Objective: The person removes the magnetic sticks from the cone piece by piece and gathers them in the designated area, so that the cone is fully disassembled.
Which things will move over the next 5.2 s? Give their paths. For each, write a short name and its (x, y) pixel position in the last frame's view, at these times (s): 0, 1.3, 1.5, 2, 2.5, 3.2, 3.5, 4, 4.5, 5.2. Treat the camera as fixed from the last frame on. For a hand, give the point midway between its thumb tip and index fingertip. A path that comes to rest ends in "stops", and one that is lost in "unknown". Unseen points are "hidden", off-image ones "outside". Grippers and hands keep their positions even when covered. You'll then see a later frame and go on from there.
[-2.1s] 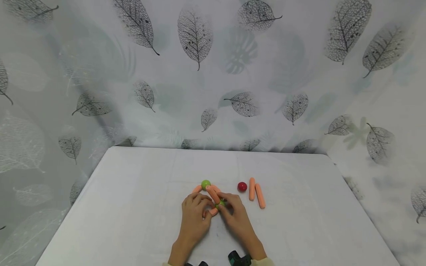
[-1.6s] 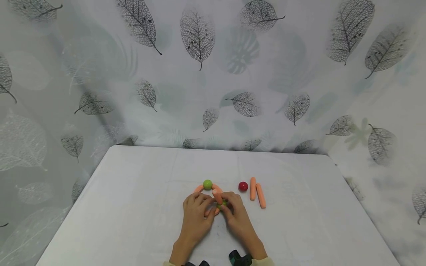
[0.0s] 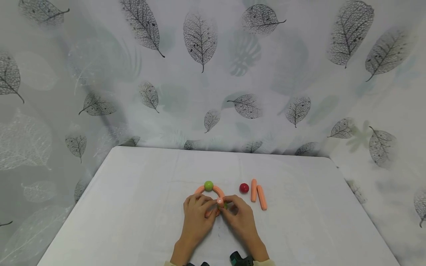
straight orange magnetic stick: (220, 202) (254, 184) (275, 181) (281, 187) (276, 189) stops
left hand: (221, 206) (221, 207) (220, 206) (216, 205) (212, 205) (205, 205) stops
right hand: (222, 205) (257, 191) (276, 190) (286, 198) (282, 200) (281, 199) (282, 199) (283, 197) (289, 195) (250, 192)

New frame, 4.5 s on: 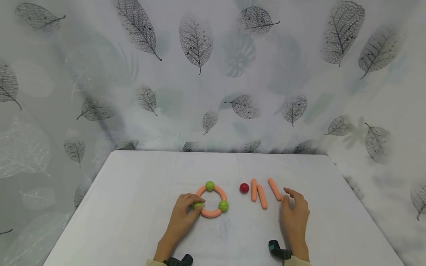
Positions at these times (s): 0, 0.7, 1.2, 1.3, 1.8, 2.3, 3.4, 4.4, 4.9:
green magnetic ball: (210, 186) (210, 186) (211, 186) (211, 187) (212, 187) (211, 187) (206, 188) (204, 191) (201, 205)
green magnetic ball: (224, 206) (225, 206) (225, 206) (226, 205) (231, 201) hidden (226, 201) stops
green magnetic ball: (198, 205) (199, 207) (200, 207) (202, 209) (202, 210) (202, 210) (202, 212) (205, 216) (216, 229)
curved orange magnetic stick: (211, 214) (212, 214) (213, 215) (215, 214) (215, 215) (213, 216) (217, 219) (221, 218) (228, 218)
curved orange magnetic stick: (221, 193) (221, 193) (221, 192) (222, 192) (223, 191) (222, 191) (218, 191) (218, 192) (213, 199)
curved orange magnetic stick: (200, 191) (200, 192) (201, 193) (202, 193) (202, 194) (202, 194) (199, 196) (198, 205) (203, 222)
left hand: (205, 205) (206, 207) (206, 209) (206, 210) (209, 212) (209, 212) (209, 214) (207, 208) (203, 209)
right hand: (288, 193) (250, 192) (226, 205) (223, 207) (219, 212) (216, 217) (216, 220) (227, 204) (226, 206)

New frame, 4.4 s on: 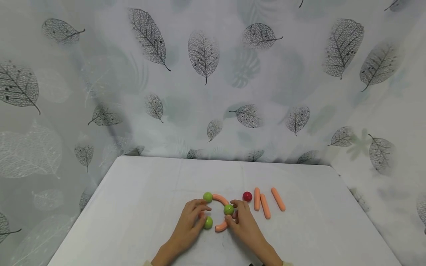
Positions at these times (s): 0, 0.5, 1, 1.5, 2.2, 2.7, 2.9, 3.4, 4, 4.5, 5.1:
green magnetic ball: (208, 197) (205, 211) (205, 213) (202, 234) (201, 249) (198, 249) (199, 246) (200, 240) (198, 238) stops
green magnetic ball: (229, 210) (229, 210) (229, 209) (220, 215) (215, 222) (216, 222) (214, 218) (209, 211) (207, 209) stops
green magnetic ball: (208, 222) (219, 236) (220, 237) (227, 244) (230, 250) (228, 250) (228, 246) (228, 245) (226, 245) stops
curved orange magnetic stick: (224, 225) (231, 225) (231, 225) (229, 227) (228, 233) (228, 232) (230, 228) (233, 231) (233, 235) (232, 235) (238, 223)
curved orange magnetic stick: (221, 199) (217, 205) (217, 206) (208, 218) (205, 229) (204, 229) (202, 226) (199, 217) stops
curved orange magnetic stick: (202, 211) (206, 229) (207, 230) (210, 248) (215, 259) (213, 259) (213, 255) (212, 252) (210, 251) stops
right hand: (230, 211) (229, 213) (230, 214) (225, 218) (221, 225) (223, 224) (225, 223) (227, 236) (230, 242) (231, 241) (237, 227)

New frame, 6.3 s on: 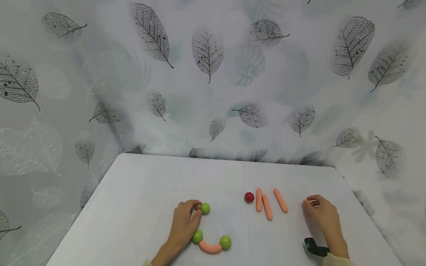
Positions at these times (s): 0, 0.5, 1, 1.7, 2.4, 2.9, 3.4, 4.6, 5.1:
green magnetic ball: (197, 236) (198, 236) (200, 235) (204, 236) (208, 237) (208, 232) (209, 229) stops
green magnetic ball: (205, 208) (207, 209) (215, 211) (222, 215) (233, 226) (235, 229) (236, 228) (240, 224) (240, 212)
green magnetic ball: (226, 242) (226, 243) (226, 252) (225, 259) outside (213, 264) stops
curved orange magnetic stick: (311, 203) (299, 203) stops
curved orange magnetic stick: (196, 216) (197, 217) (204, 217) (209, 220) (219, 224) (223, 224) stops
curved orange magnetic stick: (210, 248) (210, 249) (209, 252) (208, 254) (205, 256) (203, 250) stops
left hand: (203, 209) (205, 209) (209, 214) (216, 219) (220, 225) (219, 226) (220, 232) stops
right hand: (309, 201) (302, 200) (301, 198) (279, 200) (243, 214) (226, 226) (227, 228) (232, 225) (236, 215)

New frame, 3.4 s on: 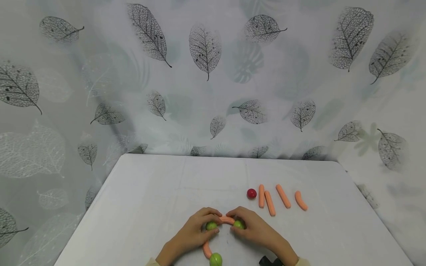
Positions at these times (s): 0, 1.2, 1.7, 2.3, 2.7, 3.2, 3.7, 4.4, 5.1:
green magnetic ball: (238, 225) (242, 220) (242, 209) (249, 205) stops
green magnetic ball: (216, 260) (215, 259) (215, 260) (215, 260) (215, 260) (215, 259) (213, 259) (208, 258) (207, 258)
right hand: (229, 224) (235, 222) (238, 212) (247, 208) (248, 207) (248, 208) (248, 207) (231, 217) (226, 223)

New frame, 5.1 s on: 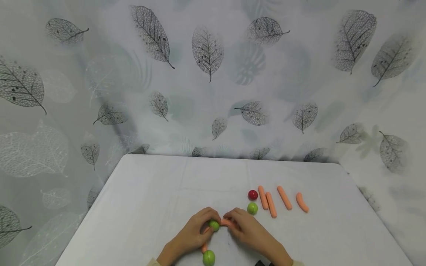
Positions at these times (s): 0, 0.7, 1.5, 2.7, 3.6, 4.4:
green magnetic ball: (214, 225) (212, 225) (211, 218) (201, 204) (204, 202) (208, 201)
green magnetic ball: (208, 258) (210, 257) (214, 249) (218, 223) stops
curved orange magnetic stick: (228, 223) (229, 227) (232, 220) (238, 214) (240, 212) (241, 213)
curved orange magnetic stick: (204, 245) (204, 245) (206, 238) (206, 219) (207, 219) (211, 220)
left hand: (220, 227) (217, 229) (216, 220) (206, 205) (207, 212) (217, 223)
right hand: (227, 224) (228, 229) (231, 226) (238, 216) (239, 213) (225, 229)

